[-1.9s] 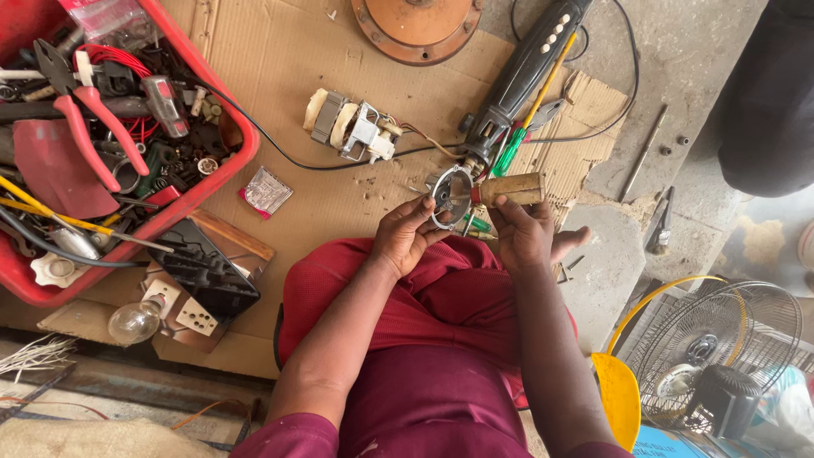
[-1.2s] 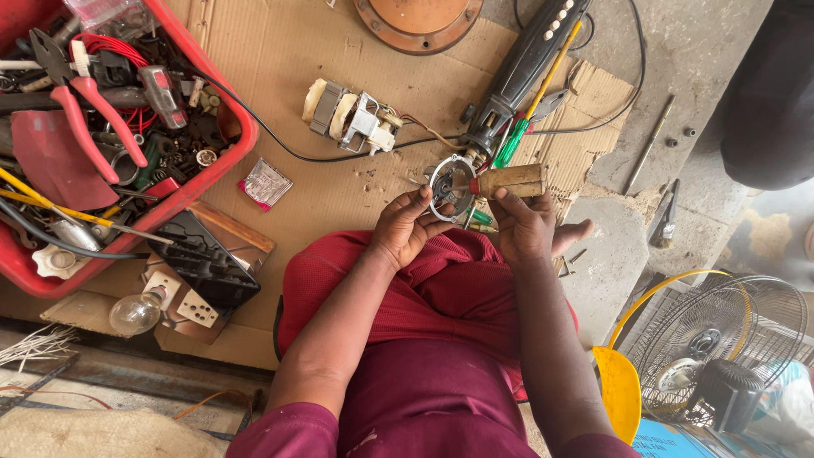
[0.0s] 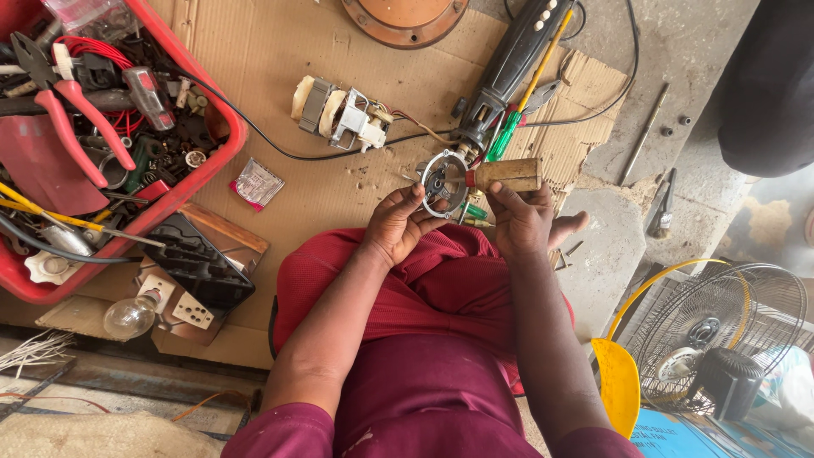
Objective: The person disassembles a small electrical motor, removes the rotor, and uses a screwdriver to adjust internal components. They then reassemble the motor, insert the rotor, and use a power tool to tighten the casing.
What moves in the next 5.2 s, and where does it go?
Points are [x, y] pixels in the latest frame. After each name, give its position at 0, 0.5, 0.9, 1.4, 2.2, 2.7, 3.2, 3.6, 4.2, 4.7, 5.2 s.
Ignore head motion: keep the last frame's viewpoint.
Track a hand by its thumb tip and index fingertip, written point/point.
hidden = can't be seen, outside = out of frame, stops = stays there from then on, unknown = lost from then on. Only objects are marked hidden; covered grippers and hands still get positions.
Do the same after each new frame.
small oil bottle with red cap: [506, 176] [505, 178] [505, 176] [503, 177] [503, 180] [537, 175] [551, 175] [541, 150] [559, 171] stops
round silver motor end housing: [444, 183] [444, 185] [444, 184] [444, 184] [446, 184] [442, 179] [440, 175] [435, 173] stops
long yellow screwdriver with green handle: [523, 102] [523, 102] [523, 102] [523, 102] [523, 102] [523, 102] [523, 102] [530, 105] [561, 112] stops
left hand: [418, 190]/[426, 189] [417, 189]/[427, 189] [418, 191]/[428, 190] [419, 190]/[429, 191] [419, 190]/[430, 190] [435, 202]/[421, 187] [429, 204]/[414, 180] [426, 205]/[409, 182] stops
right hand: [501, 185]/[517, 172] [499, 188]/[517, 173] [500, 187]/[518, 172] [496, 189]/[511, 171] [496, 191]/[512, 173] [540, 184]/[535, 180] [557, 172]/[546, 176] [554, 154]/[539, 151] [562, 174]/[555, 174] [546, 175]/[556, 182] [548, 174]/[562, 182]

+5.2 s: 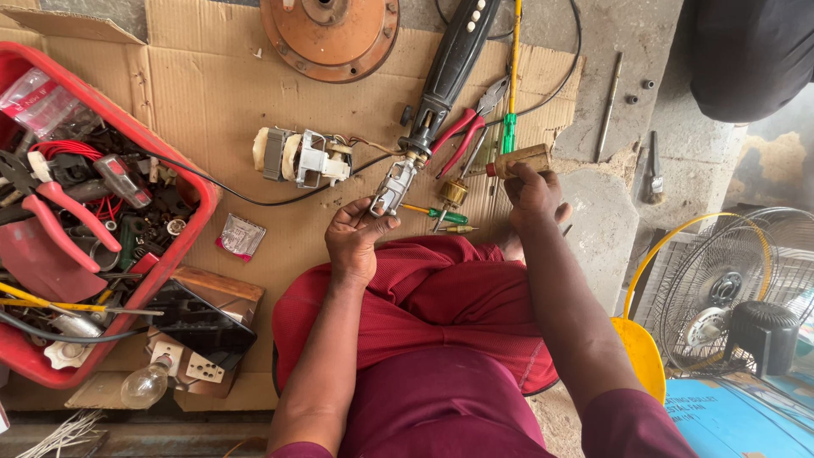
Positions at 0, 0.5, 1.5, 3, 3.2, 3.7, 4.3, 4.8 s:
small oil bottle with red cap: [520, 162] [520, 161] [538, 143] [546, 142] [543, 144] [591, 141] [605, 135] [605, 135]
brass-coloured rotor with steel shaft: [453, 192] [453, 192] [453, 192] [453, 192] [453, 192] [453, 192] [456, 187] [505, 196]
left hand: [391, 221]/[371, 202] [392, 222]/[372, 202] [390, 223]/[370, 204] [393, 222]/[373, 204] [394, 223]/[375, 204] [381, 224]/[368, 208] [378, 214]/[371, 202] [375, 206]/[380, 199]
right hand: [514, 164]/[532, 167] [514, 164]/[531, 166] [532, 144]/[551, 145] [540, 144]/[561, 146] [536, 148]/[554, 147] [609, 144]/[573, 150] [459, 209]/[462, 193] [500, 211]/[509, 190]

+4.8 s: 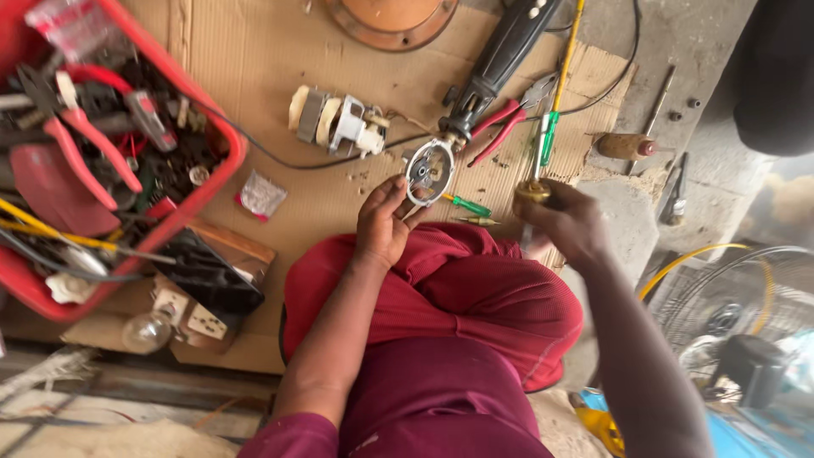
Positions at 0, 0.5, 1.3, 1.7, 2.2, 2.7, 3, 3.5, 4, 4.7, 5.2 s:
round silver motor end housing: [429, 173] [433, 179] [445, 184] [449, 182] [440, 179] [426, 181] [428, 184] [436, 199] [426, 218] [434, 217] [444, 216]
brass-coloured rotor with steel shaft: [532, 195] [488, 211] [482, 198] [479, 207] [501, 196] [489, 213] [488, 224] [473, 221] [430, 217] [434, 213] [447, 216]
left hand: [400, 185]/[405, 179] [402, 185]/[410, 185] [412, 183]/[430, 182] [415, 181]/[433, 182] [409, 177]/[429, 172] [394, 163]/[432, 166] [406, 163]/[435, 164] [417, 177]/[444, 176] [422, 190]/[438, 184] [432, 186]/[445, 185] [441, 191]/[453, 191]
right hand: [525, 208]/[537, 189] [502, 229]/[509, 188] [488, 214]/[507, 184] [485, 208]/[484, 189] [479, 210]/[499, 187] [466, 226]/[483, 196] [470, 235]/[470, 206] [455, 237]/[463, 204] [439, 213]/[440, 197] [449, 214]/[462, 193] [476, 198]/[468, 209]

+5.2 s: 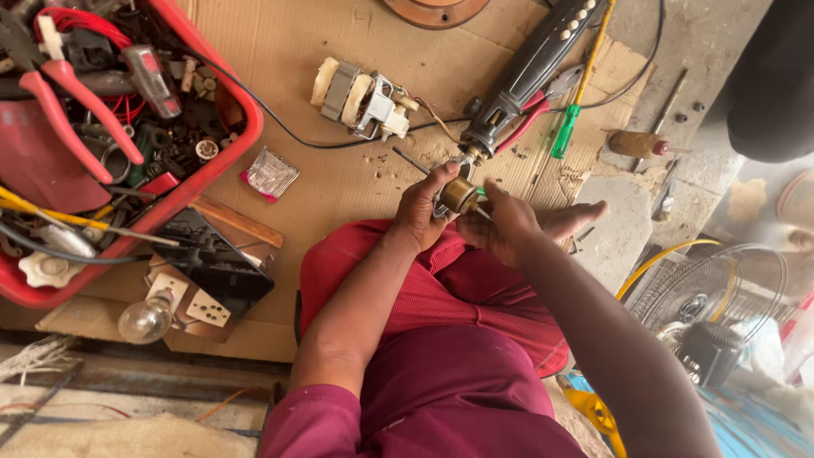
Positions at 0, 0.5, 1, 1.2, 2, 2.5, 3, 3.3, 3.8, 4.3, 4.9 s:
round silver motor end housing: [446, 196] [443, 198] [440, 193] [439, 193] [438, 194] [438, 179] [428, 183] [431, 182] [431, 187] [443, 179] [417, 186]
brass-coloured rotor with steel shaft: [458, 195] [456, 197] [451, 194] [450, 194] [452, 193] [445, 184] [438, 180] [443, 181] [445, 184] [457, 175] [431, 171]
left hand: [447, 169]/[456, 170] [443, 167]/[453, 170] [441, 166]/[449, 168] [440, 166]/[448, 167] [438, 163]/[449, 166] [415, 150]/[455, 160] [412, 149]/[453, 164] [414, 151]/[453, 167] [419, 152]/[450, 161] [437, 148]/[450, 151] [421, 150]/[430, 143]
right hand: [482, 178]/[468, 189] [490, 171]/[459, 201] [503, 193]/[485, 211] [493, 201]/[479, 229] [489, 204]/[482, 225] [429, 208]/[463, 152] [430, 203]/[441, 147] [432, 205]/[444, 143] [434, 211]/[444, 145] [456, 177]/[453, 166] [441, 165]/[438, 168]

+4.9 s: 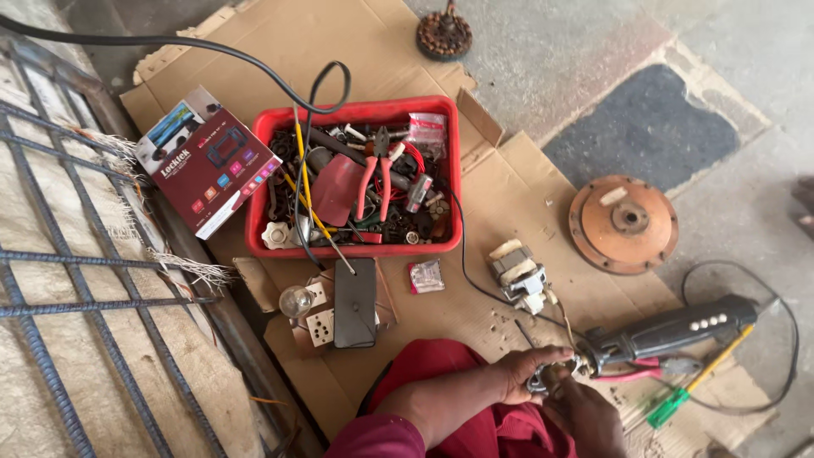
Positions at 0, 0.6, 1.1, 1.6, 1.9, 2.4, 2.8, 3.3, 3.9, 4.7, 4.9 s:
round silver motor end housing: [544, 377] [533, 364] [554, 405] [551, 399] [549, 403] [551, 401] [548, 405] [549, 403] [548, 407] [545, 401] [546, 400]
brass-coloured rotor with steel shaft: [557, 377] [561, 393] [565, 410] [558, 406] [557, 409] [556, 409] [554, 413] [557, 409] [552, 415] [555, 405] [552, 408]
left hand: [568, 353]/[571, 356] [544, 338]/[555, 341] [568, 378]/[573, 384] [566, 381]/[567, 389] [565, 380]/[567, 388] [564, 383]/[565, 389] [568, 384]/[564, 395] [565, 382]/[565, 393] [566, 388]/[565, 394] [561, 379]/[560, 391] [562, 379]/[561, 392]
right hand: [570, 378]/[563, 380] [542, 379]/[562, 366] [551, 414]/[578, 401] [571, 405]/[565, 401] [553, 412]/[571, 408] [571, 410]/[561, 412] [582, 416]/[567, 409] [561, 414]/[571, 409] [586, 423]/[556, 424] [573, 445]/[588, 444] [584, 441]/[561, 455]

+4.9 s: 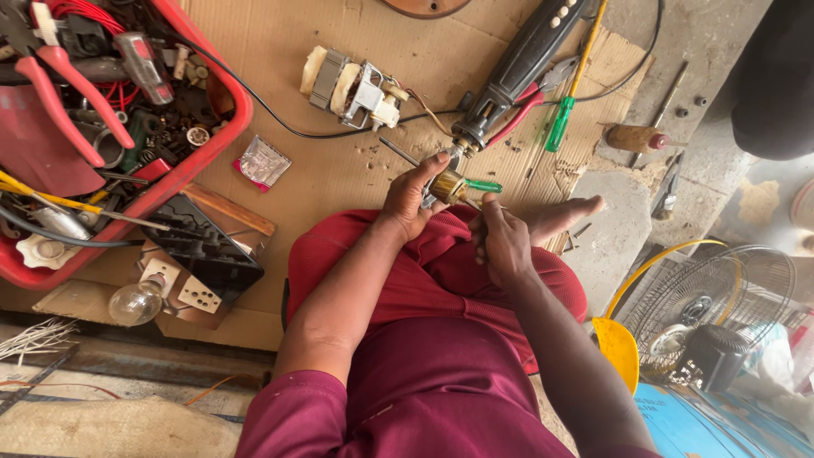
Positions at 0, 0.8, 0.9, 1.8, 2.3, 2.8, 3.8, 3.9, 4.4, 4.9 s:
round silver motor end housing: [436, 186] [435, 187] [435, 187] [435, 184] [431, 174] [436, 168] [427, 180] stops
brass-coloured rotor with steel shaft: [448, 186] [444, 187] [449, 182] [458, 190] [507, 218] [502, 216] [441, 182] [440, 189] [445, 181] [481, 217]
left hand: [438, 157]/[447, 165] [437, 160]/[450, 162] [437, 160]/[447, 162] [432, 154]/[438, 161] [420, 147]/[441, 156] [413, 138]/[452, 151] [420, 154]/[441, 160] [424, 153]/[443, 159] [427, 149]/[434, 152] [428, 152]/[434, 156]
right hand: [487, 196]/[474, 220] [449, 186]/[449, 180] [445, 194]/[456, 172] [457, 204]/[471, 179] [505, 234]/[518, 207] [503, 234]/[517, 207] [428, 188]/[437, 172] [441, 167]/[435, 169] [437, 183]/[438, 170] [481, 211]/[478, 196]

